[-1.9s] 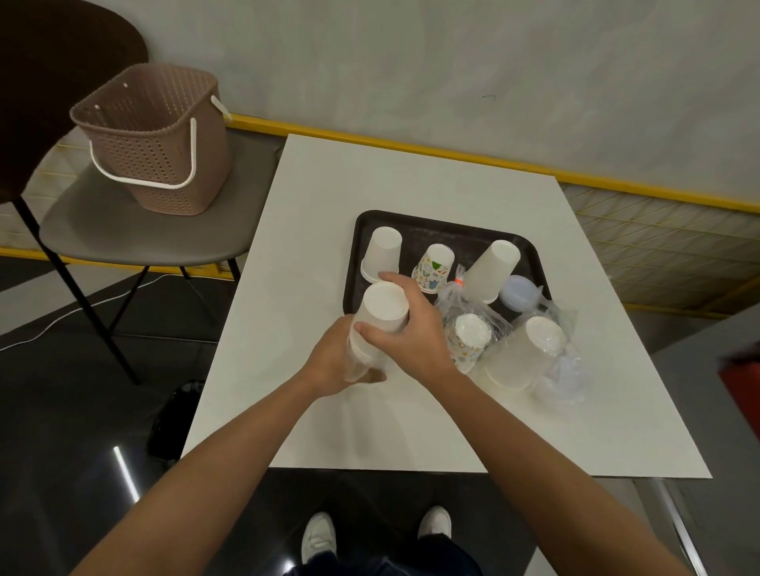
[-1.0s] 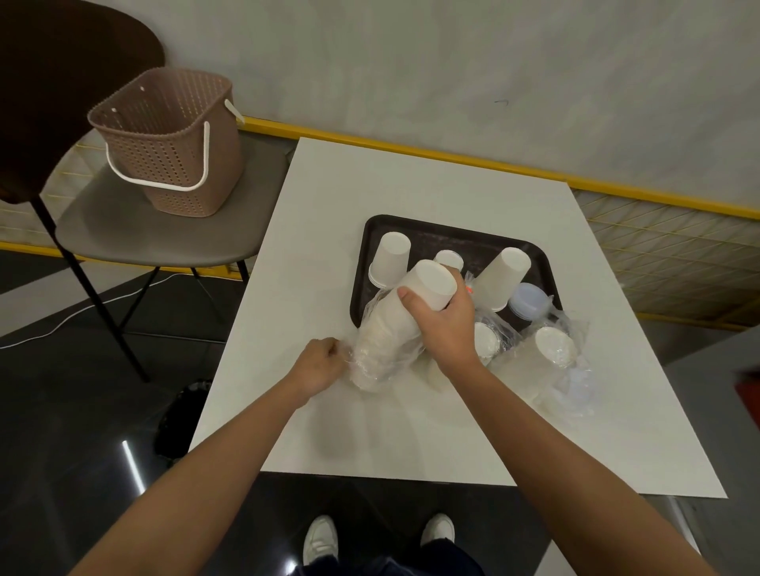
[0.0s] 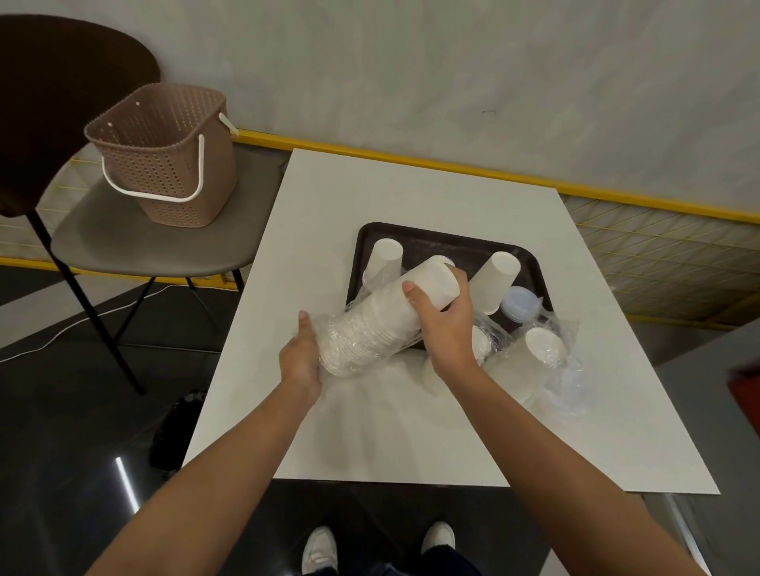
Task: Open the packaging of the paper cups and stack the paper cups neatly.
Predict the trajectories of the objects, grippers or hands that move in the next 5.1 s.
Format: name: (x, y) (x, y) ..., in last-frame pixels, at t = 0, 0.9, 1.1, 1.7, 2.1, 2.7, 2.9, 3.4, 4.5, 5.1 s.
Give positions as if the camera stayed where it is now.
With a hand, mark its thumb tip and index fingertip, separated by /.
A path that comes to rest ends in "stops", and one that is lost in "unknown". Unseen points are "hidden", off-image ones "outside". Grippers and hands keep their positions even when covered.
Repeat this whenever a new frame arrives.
stack of white paper cups: (386, 318) (383, 332) (380, 330) (387, 327) (392, 317) (392, 298) (390, 292) (392, 292) (394, 333) (394, 341)
clear plastic wrapper: (344, 348) (354, 373) (349, 368) (355, 364) (337, 358) (342, 333) (338, 331) (341, 343) (346, 343) (322, 327)
left hand: (308, 311)/(323, 327) (333, 334)/(317, 346) (340, 333)/(327, 358) (333, 334)/(320, 330) (340, 327)/(333, 347) (324, 298)/(345, 309) (318, 294)/(341, 306) (314, 323)/(328, 322) (341, 317)/(324, 336) (305, 300)/(296, 302)
right hand: (403, 281)/(428, 266) (378, 306)/(400, 277) (373, 310)/(395, 279) (379, 306)/(403, 276) (407, 279)/(431, 257) (409, 262)/(434, 242) (408, 257)/(436, 235) (416, 259)/(442, 242) (375, 317)/(399, 284) (379, 326)/(385, 287)

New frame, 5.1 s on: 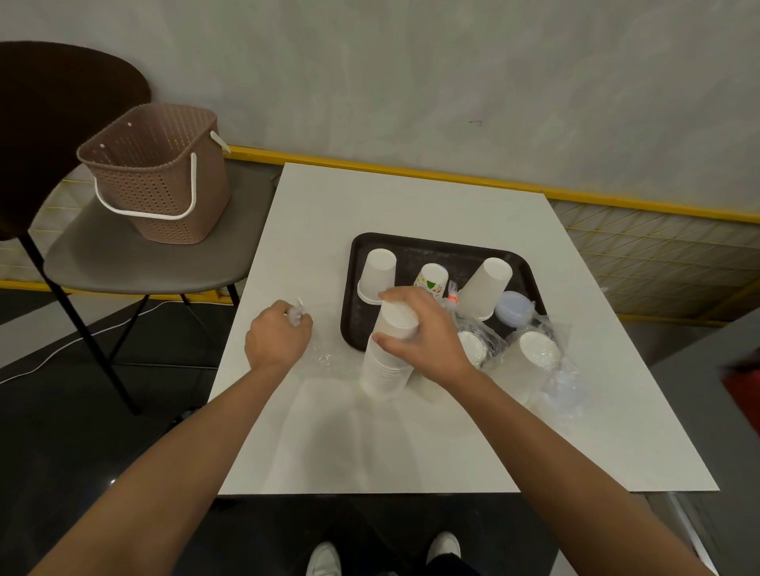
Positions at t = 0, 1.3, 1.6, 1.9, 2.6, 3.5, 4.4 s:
stack of white paper cups: (389, 350) (390, 348) (390, 348) (395, 347) (408, 345) (393, 340) (373, 347)
clear plastic wrapper: (318, 338) (301, 296) stops
stack of patterned paper cups: (470, 350) (470, 350) (470, 350) (470, 350) (471, 374) (470, 378) (480, 375)
clear plastic wrapper with orange tape: (467, 321) (467, 321) (467, 321) (467, 321) (486, 345) (483, 358) (514, 354)
left hand: (300, 313)/(292, 315) (260, 320)/(253, 316) (275, 333)/(269, 323) (289, 310)/(276, 299) (443, 340)/(386, 283) (441, 363)/(393, 312) (466, 374)/(441, 330)
right hand: (375, 336)/(379, 297) (378, 325)/(380, 299) (376, 326)/(379, 300) (381, 316)/(384, 294) (459, 343)/(464, 297) (453, 350)/(457, 342) (474, 349)/(464, 338)

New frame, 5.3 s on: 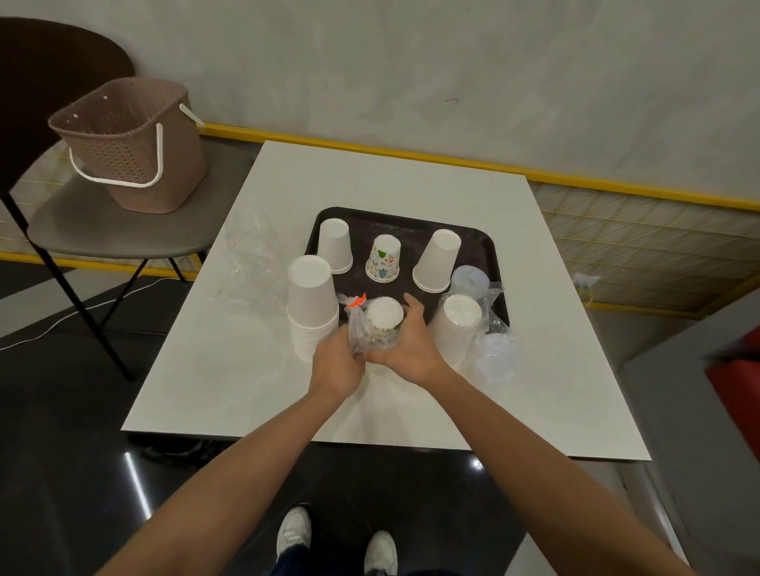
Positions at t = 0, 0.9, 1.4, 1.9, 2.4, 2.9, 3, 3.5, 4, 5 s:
stack of patterned paper cups: (381, 323) (390, 317) (391, 319) (389, 325) (387, 325) (385, 329) (386, 330) (386, 335) (387, 340) (370, 333)
clear plastic wrapper with orange tape: (360, 324) (360, 308) (362, 308) (363, 307) (359, 308) (358, 310) (359, 313) (360, 331) (356, 335) (394, 359)
left hand: (361, 346)/(364, 335) (360, 320)/(371, 321) (369, 332)/(377, 329) (369, 326)/(376, 325) (365, 326)/(366, 321) (360, 333)/(373, 338) (358, 339)/(372, 344) (364, 366)/(368, 356) (361, 371)/(363, 358) (398, 360)/(359, 317)
right hand: (358, 357)/(402, 296) (366, 348)/(395, 291) (373, 343)/(396, 304) (405, 308)/(392, 297) (404, 307)/(394, 294) (397, 315)/(388, 316) (398, 318)/(388, 320) (372, 372)/(383, 334) (356, 373)/(389, 336) (358, 378)/(385, 337)

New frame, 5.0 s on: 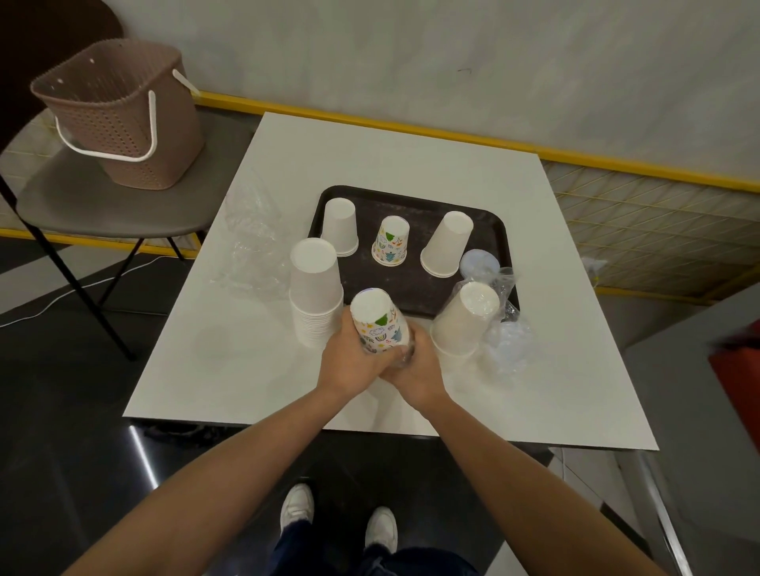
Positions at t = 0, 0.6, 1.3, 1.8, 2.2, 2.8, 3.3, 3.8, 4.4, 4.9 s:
clear plastic wrapper with orange tape: (405, 350) (413, 347) (404, 338) (403, 346) (404, 349) (406, 346) (394, 359) (393, 366) (392, 376) (396, 367)
left hand: (407, 349)/(366, 303) (411, 337)/(367, 302) (399, 327)/(363, 298) (400, 331)/(358, 301) (400, 336)/(357, 299) (402, 336)/(368, 303) (391, 333)/(355, 301) (400, 351)/(365, 310) (404, 348)/(363, 302) (409, 334)/(369, 299)
right hand: (365, 366)/(393, 324) (383, 354)/(402, 319) (403, 341)/(405, 330) (417, 346)/(423, 348) (423, 358)/(412, 340) (421, 326)/(412, 328) (416, 349)/(414, 342) (410, 343)/(407, 331) (418, 361)/(405, 351) (402, 349)/(407, 333)

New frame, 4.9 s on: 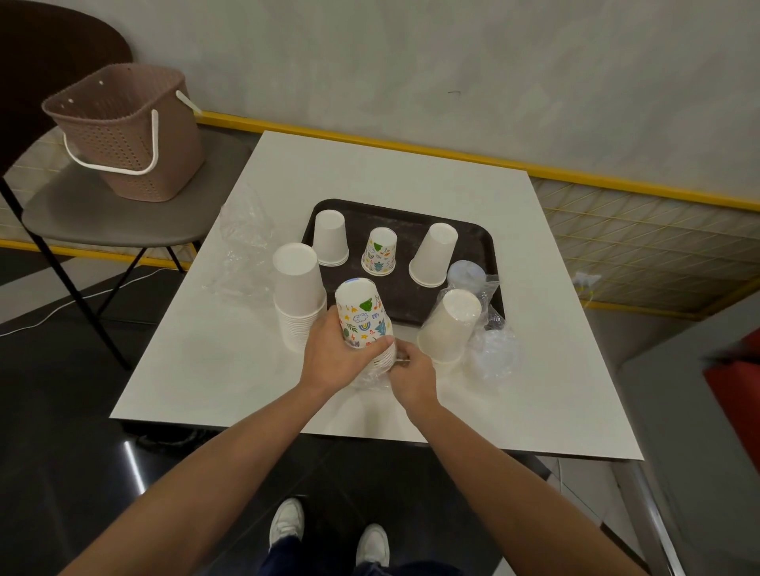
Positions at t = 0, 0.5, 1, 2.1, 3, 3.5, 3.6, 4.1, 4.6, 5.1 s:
clear plastic wrapper with orange tape: (380, 372) (381, 374) (388, 383) (313, 401) (233, 342) stops
left hand: (390, 338)/(353, 305) (389, 341)/(352, 304) (391, 341)/(359, 306) (319, 379)/(316, 362) (245, 306)/(222, 292) (241, 300)/(218, 287) (238, 303)/(216, 290) (339, 355)/(320, 344) (473, 349)/(445, 301) (473, 345)/(441, 298)
right hand: (385, 354)/(391, 339) (397, 345)/(387, 367) (402, 371)/(405, 371) (331, 359)/(322, 368) (276, 357)/(282, 349) (285, 358)/(287, 353) (293, 361)/(295, 355) (382, 379)/(380, 375) (463, 322)/(491, 281) (438, 323)/(459, 289)

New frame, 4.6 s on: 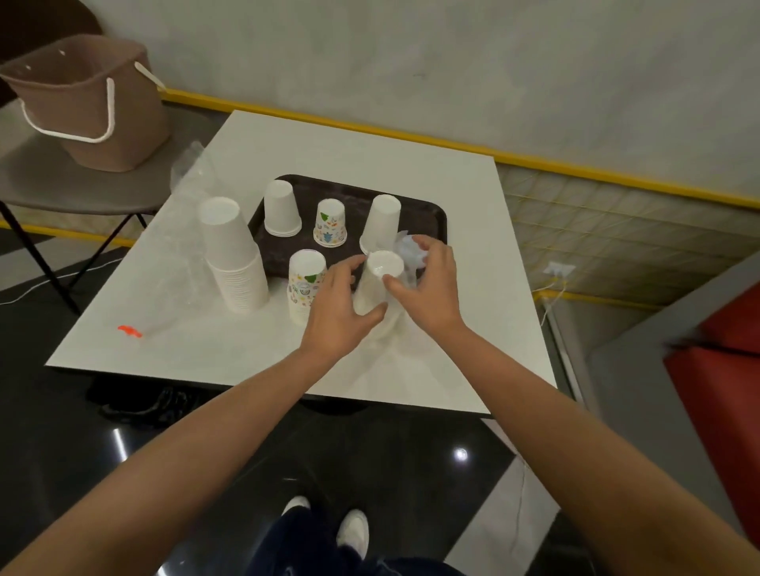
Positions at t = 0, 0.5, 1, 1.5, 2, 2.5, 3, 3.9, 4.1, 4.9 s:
wrapped stack of tall white paper cups: (379, 285) (384, 280) (391, 252) (389, 230) (391, 225) (390, 223) (394, 226) (392, 218) (393, 220) (384, 219)
left hand: (389, 304)/(364, 258) (397, 304)/(370, 261) (405, 287)/(371, 238) (412, 262)/(377, 224) (402, 252)/(377, 219) (408, 247)/(374, 217) (407, 248)/(379, 221) (407, 241)/(365, 195) (406, 252)/(374, 199) (405, 221)/(384, 200)
right hand: (382, 278)/(412, 242) (362, 282)/(388, 252) (385, 212)/(409, 201) (381, 171)/(445, 128) (362, 217)/(427, 162) (382, 184)/(388, 211) (367, 209)/(440, 192) (365, 223)/(372, 220) (370, 228)/(377, 219) (368, 241)/(390, 202)

